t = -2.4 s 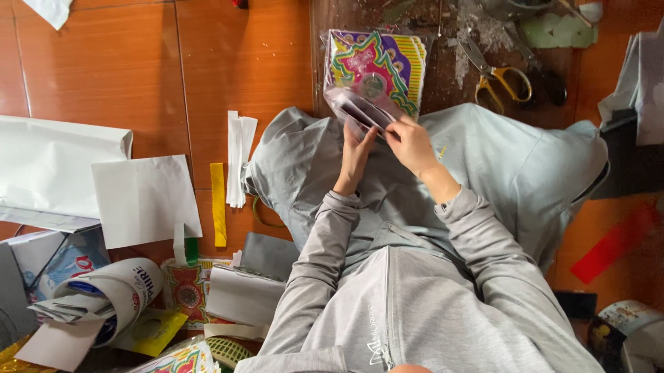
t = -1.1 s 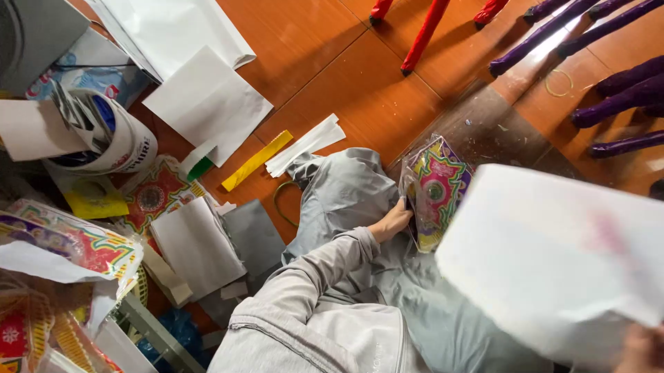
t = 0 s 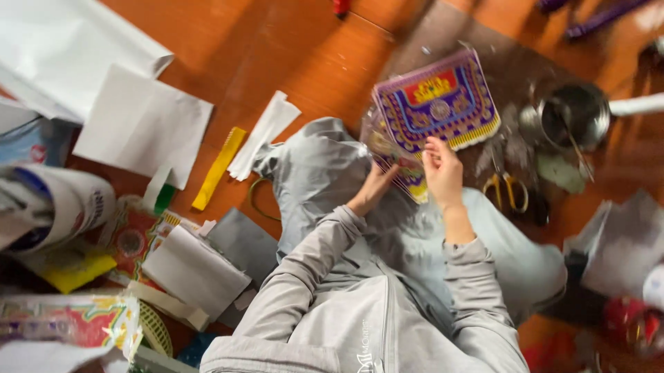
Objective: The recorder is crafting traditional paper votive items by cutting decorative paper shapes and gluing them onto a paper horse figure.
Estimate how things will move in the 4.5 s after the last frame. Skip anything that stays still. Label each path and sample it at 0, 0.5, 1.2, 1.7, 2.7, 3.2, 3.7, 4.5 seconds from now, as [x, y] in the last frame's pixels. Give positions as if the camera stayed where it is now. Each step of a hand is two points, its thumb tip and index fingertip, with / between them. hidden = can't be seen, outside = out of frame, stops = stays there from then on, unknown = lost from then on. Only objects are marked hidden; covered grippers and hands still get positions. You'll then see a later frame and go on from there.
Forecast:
clear plastic bag of colorful paper cutouts: [396, 161] [405, 156] [410, 152] [410, 151] [402, 151] stops
white-backed shaped paper sheet: hidden hidden hidden hidden [420, 155] [414, 149] [413, 156] [616, 251]
left hand: [398, 164]/[396, 148] [398, 167]/[401, 161] [403, 166]/[405, 162] [406, 168]/[406, 161] [406, 165]/[406, 161] [410, 166]/[411, 166] [402, 168]/[405, 167] [401, 182]/[395, 158]
right hand: [423, 153]/[425, 140] [425, 176]/[426, 168] [416, 177]/[419, 176] [424, 175]/[423, 169] [423, 174]/[427, 172] [418, 178]/[422, 176] [415, 177]/[418, 176] [551, 333]/[567, 327]

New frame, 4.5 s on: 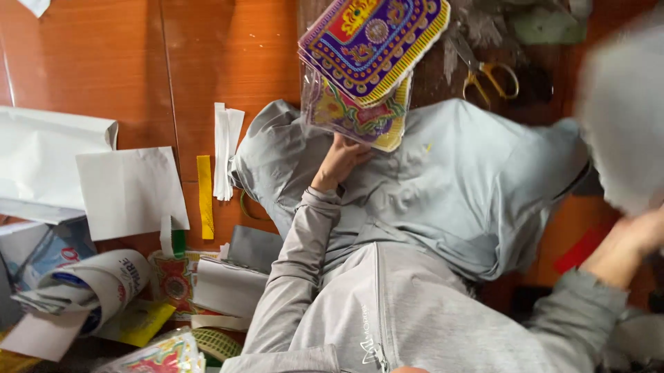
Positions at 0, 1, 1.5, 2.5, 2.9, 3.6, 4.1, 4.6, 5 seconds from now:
clear plastic bag of colorful paper cutouts: [355, 109] [330, 90] [127, 170] outside outside outside outside outside outside
left hand: [367, 143]/[353, 119] [319, 100]/[312, 84] [151, 217]/[141, 208] outside outside outside outside [173, 229]/[134, 231] [342, 94]/[342, 75]
right hand: [577, 236]/[593, 224] [359, 169]/[350, 153] [350, 157]/[334, 145] [345, 174]/[334, 166] [343, 175]/[332, 167] [344, 180]/[333, 171] [340, 179]/[329, 171] [336, 202]/[316, 193] [348, 217]/[337, 219]

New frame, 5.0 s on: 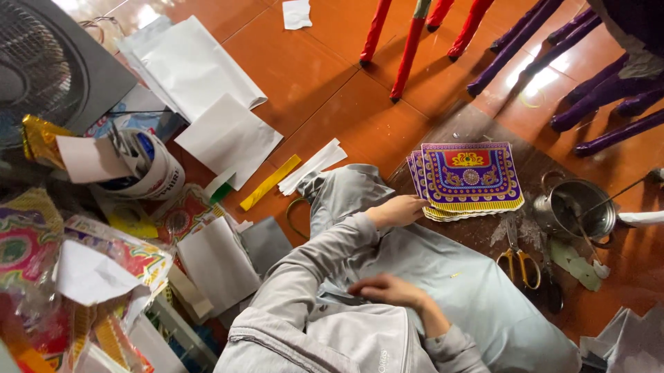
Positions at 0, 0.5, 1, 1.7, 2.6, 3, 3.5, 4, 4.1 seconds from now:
stack of purple patterned paper saddles: [469, 179] [469, 179] [469, 179] [457, 170] [446, 176] [434, 170] [453, 186] [477, 175] [479, 175]
left hand: [422, 213]/[430, 203] [403, 216]/[403, 214] [401, 217]/[402, 214] [406, 217]/[407, 216] [412, 197]/[410, 199] [410, 197]/[414, 185] [403, 194]/[409, 195] [413, 190]/[416, 188] [415, 190]/[418, 189]
right hand: [366, 291]/[354, 287] [411, 220]/[425, 202] [415, 212]/[432, 202] [422, 207]/[427, 207] [413, 218]/[415, 216] [427, 216]/[431, 208] [478, 232]/[477, 224] [488, 226]/[494, 212] [488, 226]/[492, 219]

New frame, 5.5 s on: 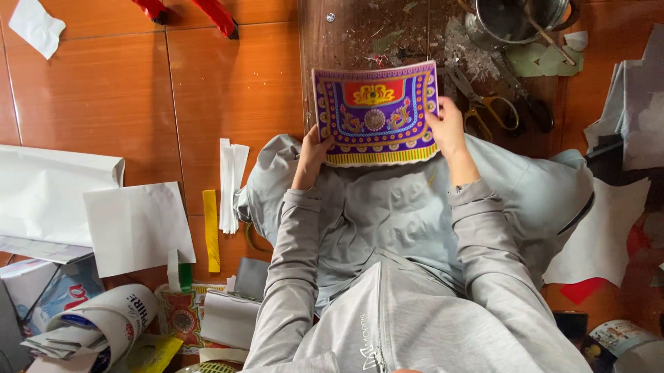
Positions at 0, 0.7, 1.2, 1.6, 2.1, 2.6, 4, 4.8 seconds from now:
red paper horse: [207, 10] [207, 10] [207, 10] [207, 10] outside outside outside outside
left hand: [334, 136]/[333, 125] [339, 146]/[323, 119] [336, 136]/[327, 122] [289, 82]/[287, 82] outside [154, 14]/[125, 12] [316, 122]/[290, 106] [334, 124]/[289, 101]
right hand: [424, 114]/[428, 104] [360, 136]/[362, 111] [357, 125]/[365, 117] [366, 120]/[374, 112] [379, 122]/[387, 110] [389, 119]/[397, 110] [368, 128]/[376, 118] [370, 122]/[378, 112]

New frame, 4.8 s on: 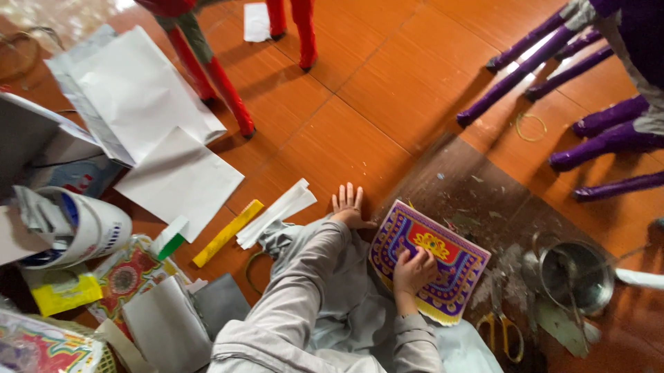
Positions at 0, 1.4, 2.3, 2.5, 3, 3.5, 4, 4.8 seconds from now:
purple paper horse: [633, 62] [614, 34] [470, 190] [463, 192] [447, 180] [435, 154] [475, 146] [481, 145]
wooden-handled glue brush: [576, 306] [576, 306] [576, 306] [576, 306] [576, 306] [576, 306] [532, 275] [571, 328]
left hand: [377, 227]/[359, 185] [372, 224]/[354, 182] [351, 217]/[342, 187] [354, 216]/[354, 198] [357, 211]/[354, 196] [351, 214]/[345, 193] [322, 239]/[321, 235] [353, 211]/[349, 197]
right hand: [407, 249]/[418, 247] [534, 34]/[546, 23] [355, 158]/[372, 156] [356, 203]/[383, 186] [452, 246]/[465, 245] [460, 261]/[480, 251] [536, 290]/[534, 280] [535, 339]/[536, 329]

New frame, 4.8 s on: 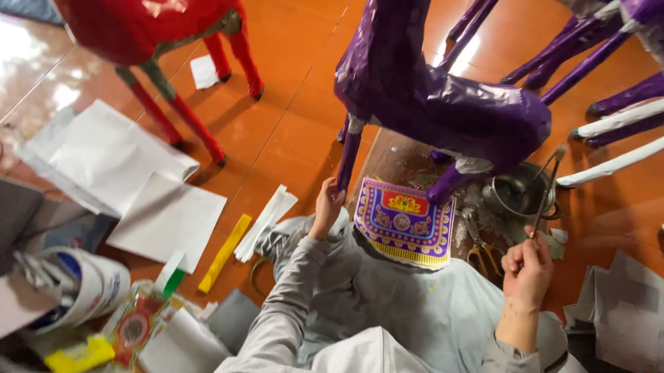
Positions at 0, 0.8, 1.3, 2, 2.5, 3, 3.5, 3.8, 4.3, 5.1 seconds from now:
purple paper horse: [436, 98] [446, 102] [442, 102] [441, 100] [451, 103] [447, 101] [450, 100] stops
wooden-handled glue brush: [546, 197] [430, 68] [451, 61] [479, 180] [534, 239] [528, 235] [525, 237] [525, 235] [528, 241] [531, 240]
right hand: [528, 239]/[526, 230] [442, 129]/[449, 100] [450, 118]/[463, 91] [491, 186]/[498, 174] [533, 259]/[536, 259] [522, 261]/[526, 260] [525, 263]/[533, 258] [525, 259]/[536, 255] [530, 262]/[542, 256] [536, 262]/[544, 255]

